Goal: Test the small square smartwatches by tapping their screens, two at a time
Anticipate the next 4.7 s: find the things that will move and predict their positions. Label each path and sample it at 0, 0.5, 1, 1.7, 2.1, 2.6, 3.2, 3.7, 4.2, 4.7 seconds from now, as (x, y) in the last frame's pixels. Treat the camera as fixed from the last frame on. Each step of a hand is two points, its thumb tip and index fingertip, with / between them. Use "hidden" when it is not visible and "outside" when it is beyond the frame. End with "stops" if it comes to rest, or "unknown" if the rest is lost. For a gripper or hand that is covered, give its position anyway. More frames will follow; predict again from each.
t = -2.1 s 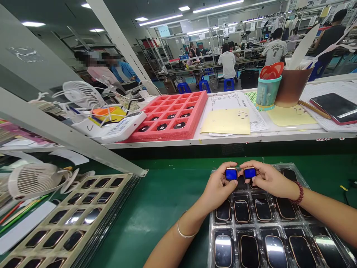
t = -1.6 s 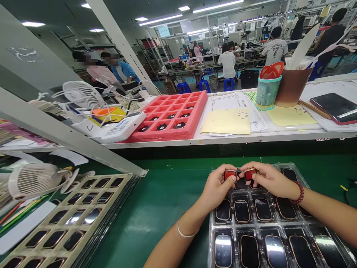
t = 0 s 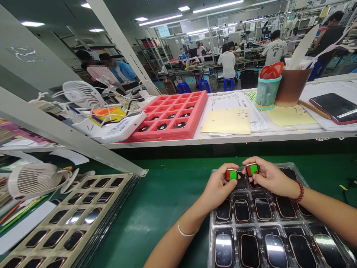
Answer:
square rose-gold smartwatch: (231, 175) (233, 173) (234, 176) (231, 174) (231, 173) (228, 165) (231, 169) (235, 173) stops
left hand: (238, 182)/(239, 168) (237, 177)/(238, 161) (236, 173)/(240, 169) (238, 179)/(238, 167) (236, 180)/(236, 165) (231, 170)/(233, 160) (239, 180)/(234, 160) (239, 177)/(240, 164) (239, 180)/(240, 166) (240, 181)/(241, 168)
right hand: (252, 178)/(243, 165) (251, 177)/(243, 166) (252, 175)/(248, 174) (252, 178)/(240, 167) (253, 179)/(239, 167) (252, 172)/(243, 157) (250, 178)/(243, 162) (250, 180)/(242, 171) stops

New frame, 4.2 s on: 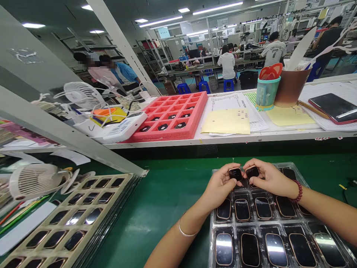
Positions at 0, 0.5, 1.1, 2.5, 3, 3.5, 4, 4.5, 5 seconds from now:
square rose-gold smartwatch: (235, 174) (235, 174) (235, 175) (240, 239) (215, 236) (224, 172) (223, 173) (169, 253) (213, 184)
square rose-gold smartwatch: (252, 172) (252, 173) (253, 174) (253, 173) (249, 184) (245, 259) (242, 172) hidden hidden
left hand: (240, 180)/(241, 166) (240, 181)/(241, 167) (239, 182)/(242, 167) (222, 260)/(258, 226) (193, 254)/(232, 200) (229, 180)/(229, 160) (229, 176)/(229, 165) (175, 255)/(202, 194) (201, 216)/(214, 175)
right hand: (251, 180)/(243, 171) (252, 181)/(244, 172) (251, 178)/(243, 173) (251, 181)/(243, 172) (250, 178)/(236, 178) outside/(232, 242) (242, 179)/(231, 165) (290, 208)/(256, 176) unknown

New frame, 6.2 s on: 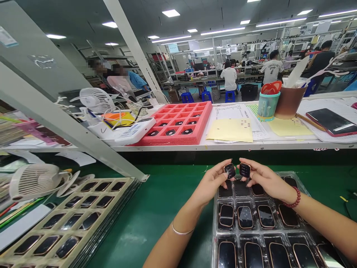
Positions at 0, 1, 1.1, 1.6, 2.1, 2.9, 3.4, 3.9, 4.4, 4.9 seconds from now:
square rose-gold smartwatch: (230, 170) (232, 176) (232, 176) (233, 176) (229, 178) (226, 182) stops
square rose-gold smartwatch: (245, 170) (243, 176) (243, 176) (243, 176) (245, 177) (243, 184) stops
square rose-gold smartwatch: (258, 188) (258, 188) (258, 188) (258, 188) (258, 188) (258, 188) (264, 187) (267, 175) (270, 175) (272, 188)
square rose-gold smartwatch: hidden hidden hidden hidden hidden hidden (276, 181) (279, 170) (279, 172) (286, 181)
left hand: (231, 174)/(232, 161) (233, 180)/(233, 166) (233, 180)/(233, 166) (233, 177)/(234, 167) (235, 181)/(235, 171) (233, 182)/(235, 180) (267, 187)/(264, 182) (270, 179)/(269, 166) (272, 176)/(269, 168) (271, 194)/(274, 180)
right hand: (247, 175)/(239, 160) (245, 180)/(238, 170) (245, 180)/(238, 170) (245, 179)/(238, 168) (244, 183)/(237, 173) (263, 180)/(262, 182) (276, 185)/(273, 182) (286, 172)/(275, 162) (289, 177)/(276, 166) (291, 188)/(280, 175)

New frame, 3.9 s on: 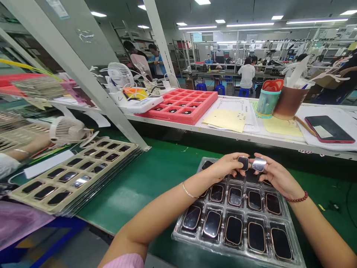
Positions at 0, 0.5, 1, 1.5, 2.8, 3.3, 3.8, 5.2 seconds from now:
square rose-gold smartwatch: (243, 163) (245, 163) (244, 175) (246, 176) (244, 178) (243, 177) (242, 176) (244, 179)
square rose-gold smartwatch: (259, 165) (258, 166) (263, 175) (264, 178) (261, 182) stops
left hand: (245, 167)/(249, 157) (247, 165)/(249, 159) (242, 180)/(249, 169) (249, 176)/(250, 172) (249, 180)/(251, 175) (245, 181)/(248, 174) (245, 182)/(249, 173) (247, 179)/(251, 175)
right hand: (261, 165)/(256, 156) (262, 169)/(255, 158) (261, 179)/(255, 166) (262, 178)/(255, 172) (258, 181)/(252, 176) (259, 182)/(253, 172) (259, 183)/(252, 172) (260, 178)/(252, 175)

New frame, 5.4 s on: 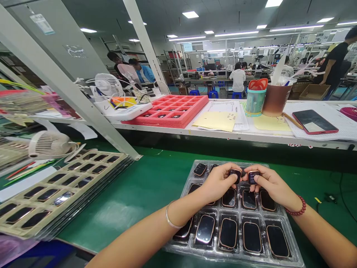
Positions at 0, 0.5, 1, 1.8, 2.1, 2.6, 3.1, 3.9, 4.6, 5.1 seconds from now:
left hand: (239, 177)/(243, 173) (237, 180)/(242, 170) (238, 176)/(241, 170) (238, 176)/(242, 171) (238, 176)/(242, 171) (235, 177)/(239, 168) stops

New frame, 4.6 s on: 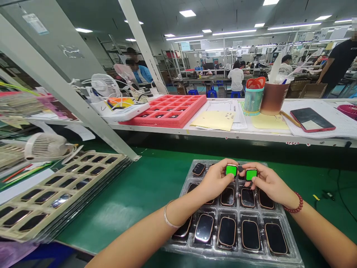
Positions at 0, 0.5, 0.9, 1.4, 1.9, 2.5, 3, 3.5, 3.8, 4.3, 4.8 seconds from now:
left hand: (234, 177)/(238, 167) (235, 176)/(238, 165) (237, 173)/(238, 169) (235, 167)/(239, 170) (234, 171)/(239, 163) (236, 177)/(239, 166) (237, 173)/(241, 167) (234, 178)/(239, 164) stops
right hand: (250, 178)/(243, 168) (250, 178)/(243, 168) (250, 175)/(242, 169) (251, 173)/(246, 175) (250, 175)/(245, 169) (249, 180)/(246, 169) (252, 174)/(249, 175) (251, 179)/(246, 167) (252, 175)/(248, 173) (251, 177)/(245, 168) (251, 179)/(243, 165)

